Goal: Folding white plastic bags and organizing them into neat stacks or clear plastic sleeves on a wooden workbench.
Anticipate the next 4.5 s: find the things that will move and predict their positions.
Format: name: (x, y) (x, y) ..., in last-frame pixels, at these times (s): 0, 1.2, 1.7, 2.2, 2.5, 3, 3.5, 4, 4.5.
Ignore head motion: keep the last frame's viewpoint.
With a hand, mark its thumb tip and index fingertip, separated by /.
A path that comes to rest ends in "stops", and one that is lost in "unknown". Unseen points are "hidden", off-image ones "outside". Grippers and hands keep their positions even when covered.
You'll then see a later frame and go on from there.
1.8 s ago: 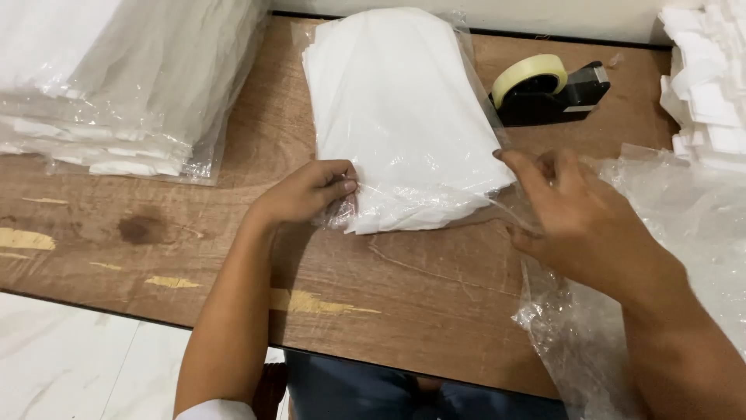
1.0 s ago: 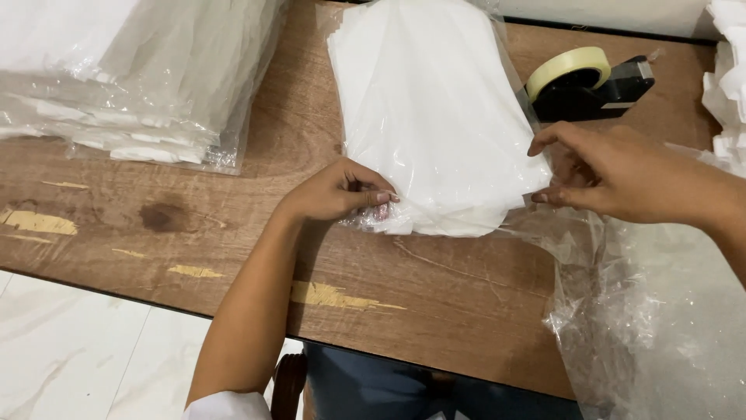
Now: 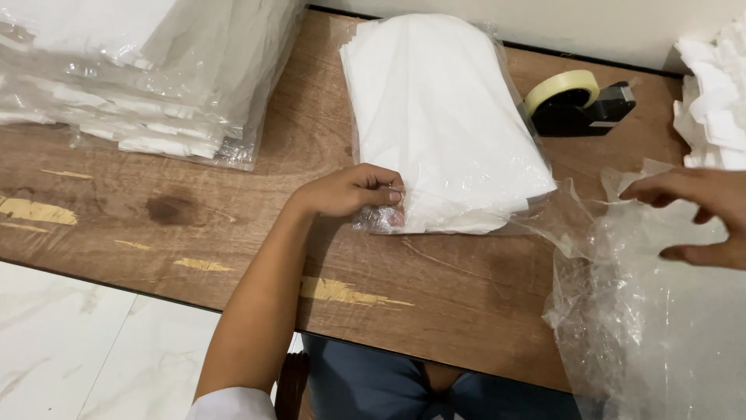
black tape dispenser with yellowish roll: (577, 108) (577, 108) (577, 108) (577, 108) (577, 108) (575, 101) (592, 82) (593, 83) (601, 80)
left hand: (401, 198)/(394, 211) (391, 191)/(408, 177) (456, 193)/(452, 183) (444, 181)/(439, 180) (441, 184)/(427, 188) stops
right hand: (666, 260)/(626, 188) (542, 182)/(526, 188) (533, 184)/(523, 194) (526, 183)/(542, 164) (636, 126)/(640, 122) (586, 131)/(624, 50) (592, 101)/(631, 82) (642, 68)/(621, 90) (637, 81)/(633, 83)

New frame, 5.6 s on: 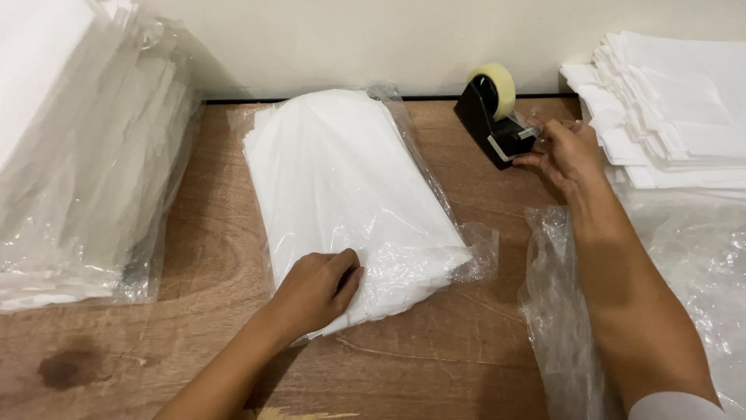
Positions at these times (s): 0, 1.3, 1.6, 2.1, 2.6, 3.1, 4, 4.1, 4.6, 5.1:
white bags in a clear plastic sleeve: (347, 212) (348, 214) (349, 214) (342, 211) (333, 214) (333, 212) stops
strip of clear tape: hidden (532, 147) (538, 144) (500, 173) (370, 258) (368, 261) (376, 257) (372, 256) (361, 253) (359, 244)
right hand: (542, 129)/(551, 133) (528, 147)/(530, 159) (536, 146)/(549, 154) (510, 183)/(503, 173) (402, 281)/(373, 281) (379, 270)/(367, 259) (385, 264)/(370, 229) (383, 266)/(369, 227) (380, 267)/(367, 223) (373, 244)/(367, 218)

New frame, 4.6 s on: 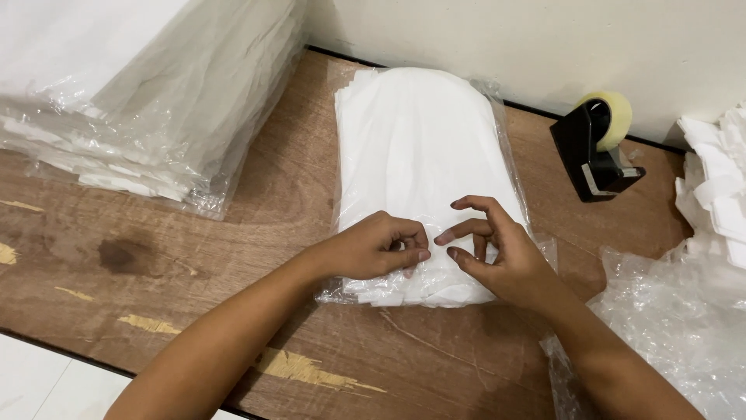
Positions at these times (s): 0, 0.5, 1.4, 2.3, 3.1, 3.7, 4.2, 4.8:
white bags in a clear plastic sleeve: (424, 189) (425, 187) (425, 187) (423, 190) (436, 197) (440, 199) stops
black tape dispenser with yellowish roll: (593, 150) (593, 150) (593, 150) (593, 150) (593, 150) (603, 151) (616, 152) (619, 155)
left hand: (428, 261)/(420, 265) (423, 255)/(418, 256) (420, 249)/(437, 240) (418, 261)/(437, 256) (438, 281)/(444, 249) (441, 283)/(442, 256) (438, 281)/(443, 256) (434, 281)/(443, 257)
right hand: (454, 259)/(454, 212) (448, 234)/(452, 206) (435, 229)/(447, 187) (463, 201)/(469, 164) (650, 160)/(646, 159) (632, 151)/(633, 157) (639, 147)/(639, 159) (650, 157)/(651, 166)

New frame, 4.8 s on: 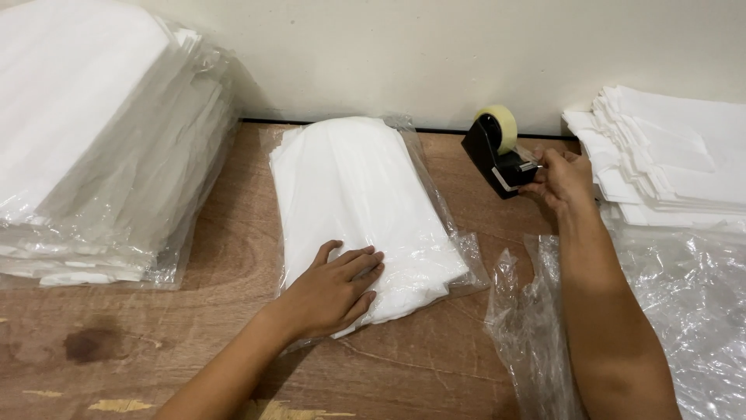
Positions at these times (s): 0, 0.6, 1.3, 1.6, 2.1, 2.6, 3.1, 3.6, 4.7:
strip of clear tape: hidden (536, 163) (536, 175) (549, 163) (482, 242) (463, 243) (458, 208) (451, 253) (437, 248)
left hand: (373, 294)/(382, 272) (373, 296)/(382, 267) (372, 296)/(381, 267) (370, 294)/(381, 265) (409, 271)/(407, 232) (452, 256)/(445, 228) (430, 231)/(414, 204) (427, 251)/(428, 243) (431, 256)/(427, 253)
right hand: (532, 149)/(540, 156) (541, 160)/(548, 172) (537, 176)/(546, 186) (546, 164)/(559, 171) (499, 252)/(490, 255) (484, 244)/(464, 224) (481, 215)/(473, 204) (475, 265)/(475, 259) (448, 249)/(440, 219)

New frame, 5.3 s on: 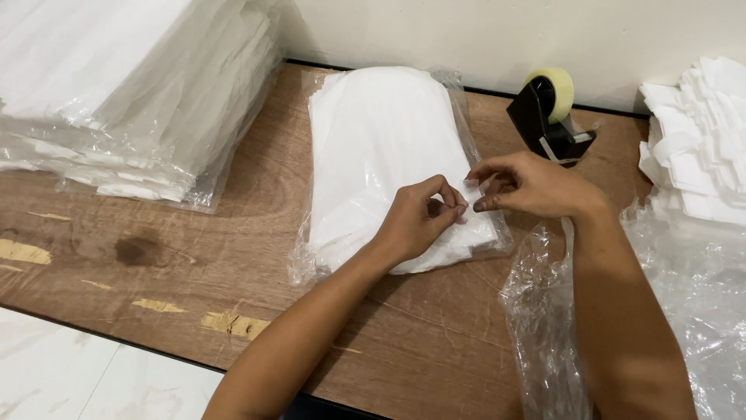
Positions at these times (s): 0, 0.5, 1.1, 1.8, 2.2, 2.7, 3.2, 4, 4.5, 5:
strip of clear tape: (469, 205) (462, 206) (458, 205) (451, 196) hidden hidden hidden hidden hidden hidden
left hand: (462, 214)/(454, 211) (450, 211)/(441, 207) (449, 208)/(441, 209) (441, 213)/(443, 207) stops
right hand: (478, 211)/(466, 183) (468, 209)/(467, 198) (465, 206)/(465, 207) (454, 201)/(481, 206) (478, 185)/(487, 183) (580, 118)/(582, 125) (578, 119)/(574, 129) (583, 117)/(586, 131) (585, 120)/(586, 129) (590, 125)/(594, 128)

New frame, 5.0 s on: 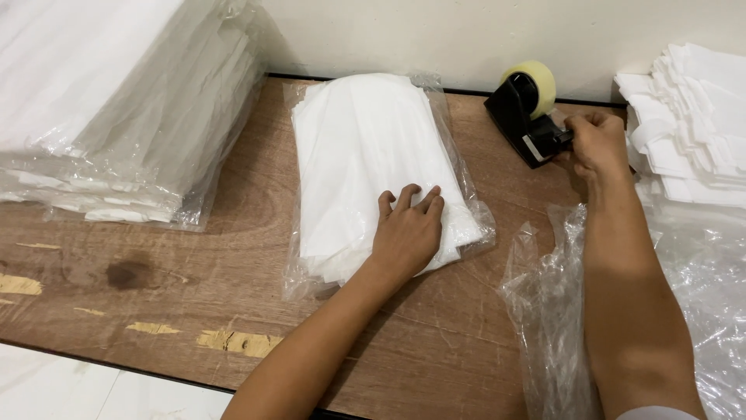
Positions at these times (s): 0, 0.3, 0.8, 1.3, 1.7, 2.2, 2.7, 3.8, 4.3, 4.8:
white bags in a clear plastic sleeve: (379, 178) (379, 179) (377, 178) (378, 179) (379, 180) (378, 180) (378, 180) (374, 184) (359, 191) (357, 192)
black tape dispenser with yellowish roll: (526, 117) (520, 119) (512, 123) (498, 129) stops
strip of clear tape: hidden hidden hidden hidden (568, 134) (573, 133) (565, 139) (458, 146) (427, 150) (380, 197)
left hand: (427, 217)/(434, 201) (425, 218)/(432, 203) (428, 217)/(433, 196) (429, 217)/(433, 198) (427, 217)/(434, 195) (427, 217)/(433, 198) (427, 218)/(434, 199) (328, 239)/(317, 207) (300, 262)/(297, 260) (292, 259)/(295, 248)
right hand: (568, 118)/(571, 121) (574, 119)/(578, 117) (567, 113)/(575, 123) (574, 117)/(572, 125) (576, 128)/(569, 132) (593, 128)/(588, 123) (565, 138)/(581, 146) (490, 154)/(480, 147) (441, 147)/(435, 137) (390, 191)/(378, 191)

